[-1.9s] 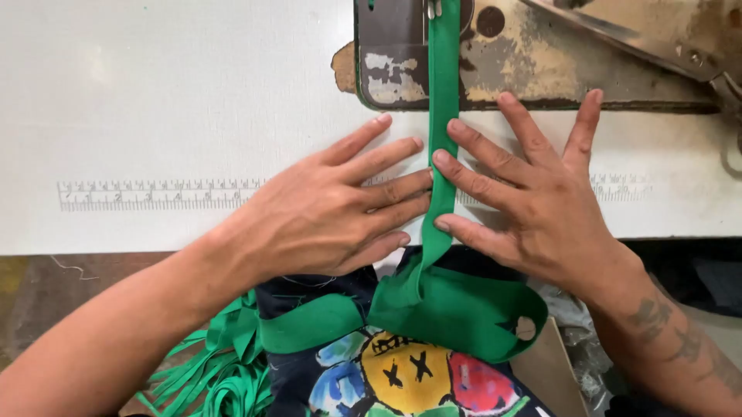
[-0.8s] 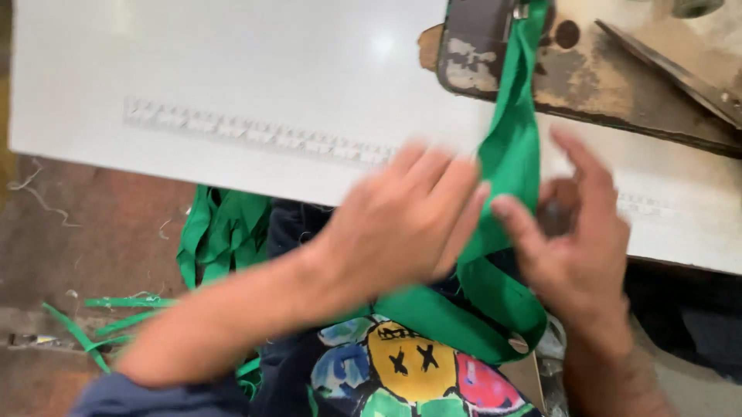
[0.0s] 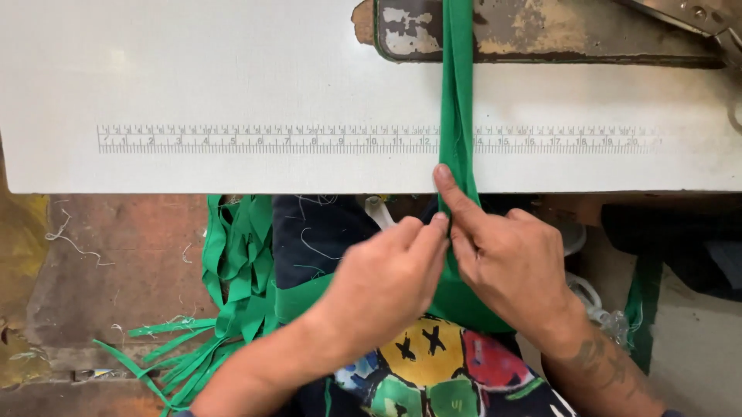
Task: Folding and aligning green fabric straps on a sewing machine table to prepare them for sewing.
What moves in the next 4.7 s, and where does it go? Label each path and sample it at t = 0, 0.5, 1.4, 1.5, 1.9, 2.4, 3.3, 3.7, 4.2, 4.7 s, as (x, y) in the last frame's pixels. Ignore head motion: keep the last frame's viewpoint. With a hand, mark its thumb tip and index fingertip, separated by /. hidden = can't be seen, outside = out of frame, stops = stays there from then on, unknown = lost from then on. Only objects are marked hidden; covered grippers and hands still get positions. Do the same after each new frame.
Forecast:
folded green fabric strap: (457, 151) (458, 153) (461, 117) (463, 114) (462, 85) (467, 123) (457, 146) (455, 141) (449, 136) (456, 128)
left hand: (446, 246)/(444, 223) (436, 189)/(457, 135) (436, 212)/(449, 155) (436, 198)/(452, 144) (433, 136)/(453, 84) (444, 76)/(459, 29) (440, 235)/(438, 220) (432, 186)/(455, 130) (429, 184)/(439, 141) (432, 178)/(442, 147)
right hand: (453, 223)/(440, 174) (517, 181)/(532, 125) (441, 181)/(453, 103) (441, 170)/(454, 91) (446, 115)/(453, 31) (457, 57)/outside (461, 212)/(438, 169) (438, 295)/(420, 249) (442, 159)/(447, 84) (447, 147)/(451, 72)

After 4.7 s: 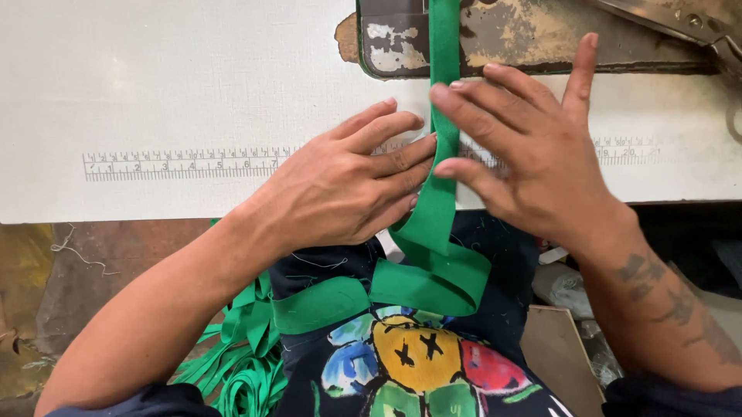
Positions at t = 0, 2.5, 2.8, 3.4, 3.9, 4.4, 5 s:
folded green fabric strap: (444, 151) (462, 178) (481, 178) (466, 179) (453, 153) (455, 153) (451, 146)
left hand: (421, 203)/(430, 169) (492, 317)/(421, 277) (467, 214)/(452, 185) (457, 214)/(430, 174) (423, 227)/(432, 196) (429, 193)/(429, 171) (426, 202)/(446, 139)
right hand: (435, 170)/(436, 95) (478, 177)/(504, 138) (480, 195)/(529, 147) (494, 213)/(511, 168) (466, 230)/(446, 176) (463, 236)/(444, 180) (437, 172)/(441, 83)

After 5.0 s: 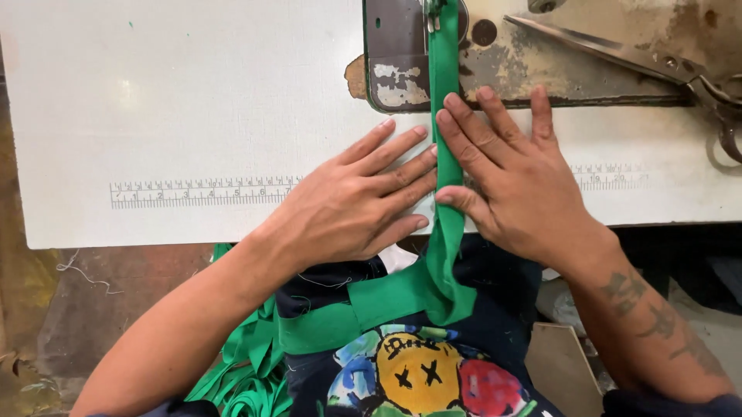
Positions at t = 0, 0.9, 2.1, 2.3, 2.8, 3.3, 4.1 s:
folded green fabric strap: (449, 174) (448, 145) (459, 201) (467, 193) (454, 165) stops
left hand: (427, 226)/(444, 168) (422, 199)/(439, 144) (526, 404)/(474, 378) (447, 261)/(433, 228) (457, 259)/(455, 246) (438, 212)/(450, 160) (426, 231)/(443, 180)
right hand: (436, 197)/(438, 118) (423, 173)/(432, 87) (469, 230)/(487, 198) (487, 226)/(499, 184) (472, 239)/(449, 193) (444, 276)/(428, 226) (435, 217)/(441, 132)

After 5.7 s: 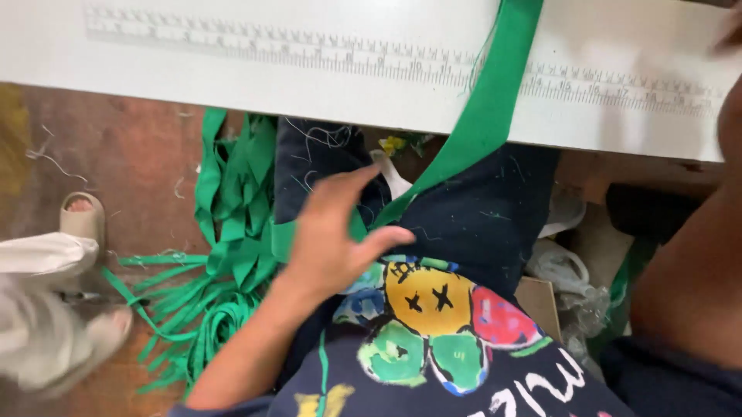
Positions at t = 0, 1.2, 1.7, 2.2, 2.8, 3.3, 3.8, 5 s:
folded green fabric strap: (493, 98) (505, 81) (506, 67) (510, 63) (519, 22) (501, 62) (488, 83) (508, 70)
flat green fabric strap: (284, 241) (364, 230) stops
left hand: (403, 230)/(378, 171) (453, 191)/(481, 155) (485, 112)/(514, 47) (483, 115)/(512, 53) (486, 61)/(512, 3) (502, 5)/outside (431, 173)/(423, 153) (489, 122)/(514, 57)
right hand: (724, 129)/(687, 64) (493, 186)/(483, 121) (511, 164)/(555, 83) (492, 90)/outside (504, 45)/outside outside (504, 121)/(533, 122) (481, 182)/(497, 118)

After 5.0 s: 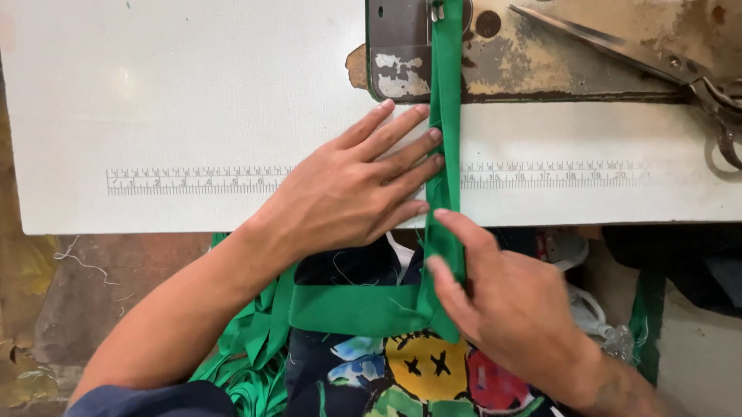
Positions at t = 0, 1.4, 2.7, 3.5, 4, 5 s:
folded green fabric strap: (445, 168) (448, 118) (430, 189) (439, 159) (441, 146) (449, 142)
flat green fabric strap: (354, 310) (354, 310) (447, 352) (372, 331) stops
large metal scissors: (669, 65) (669, 65) (547, 239) (605, 58) (665, 87) (665, 87)
left hand: (431, 216)/(445, 161) (428, 159)/(441, 93) (417, 356)/(412, 360) (416, 264)/(406, 248) (420, 245)/(420, 224) (449, 256)/(440, 255)
right hand: (437, 264)/(445, 205) (441, 139)/(440, 52) (548, 261)/(569, 249) (612, 67)/(597, 33) (433, 212)/(474, 178) (448, 183)/(450, 123)

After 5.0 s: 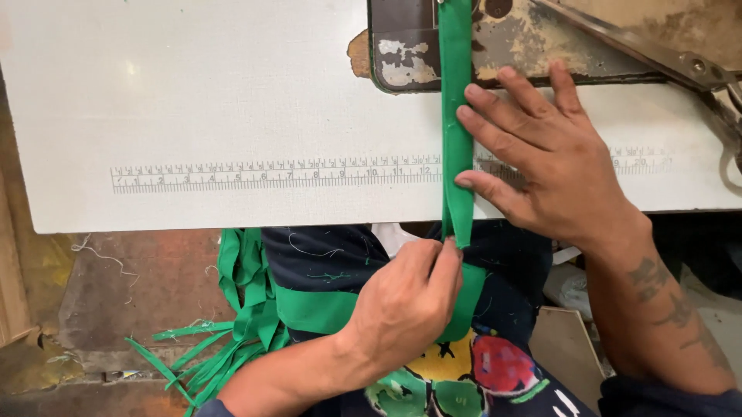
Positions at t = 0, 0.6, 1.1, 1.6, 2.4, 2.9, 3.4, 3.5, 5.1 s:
folded green fabric strap: (457, 133) (457, 134) (455, 137) (457, 95) (456, 65) (456, 61) (461, 63) (460, 62) (457, 14)
left hand: (457, 252)/(448, 251) (428, 183)/(453, 143) (428, 218)/(449, 163) (424, 190)/(447, 136) (422, 137)/(438, 65) (416, 157)/(435, 104) (445, 170)/(464, 125) (436, 181)/(461, 132) unknown
right hand: (456, 176)/(458, 114) (478, 159)/(474, 99) (441, 194)/(444, 124) (440, 176)/(440, 95) (448, 137)/(472, 49) (461, 121)/(471, 114) (470, 126)/(482, 119) (458, 130)/(473, 127) (444, 110)/(441, 47)

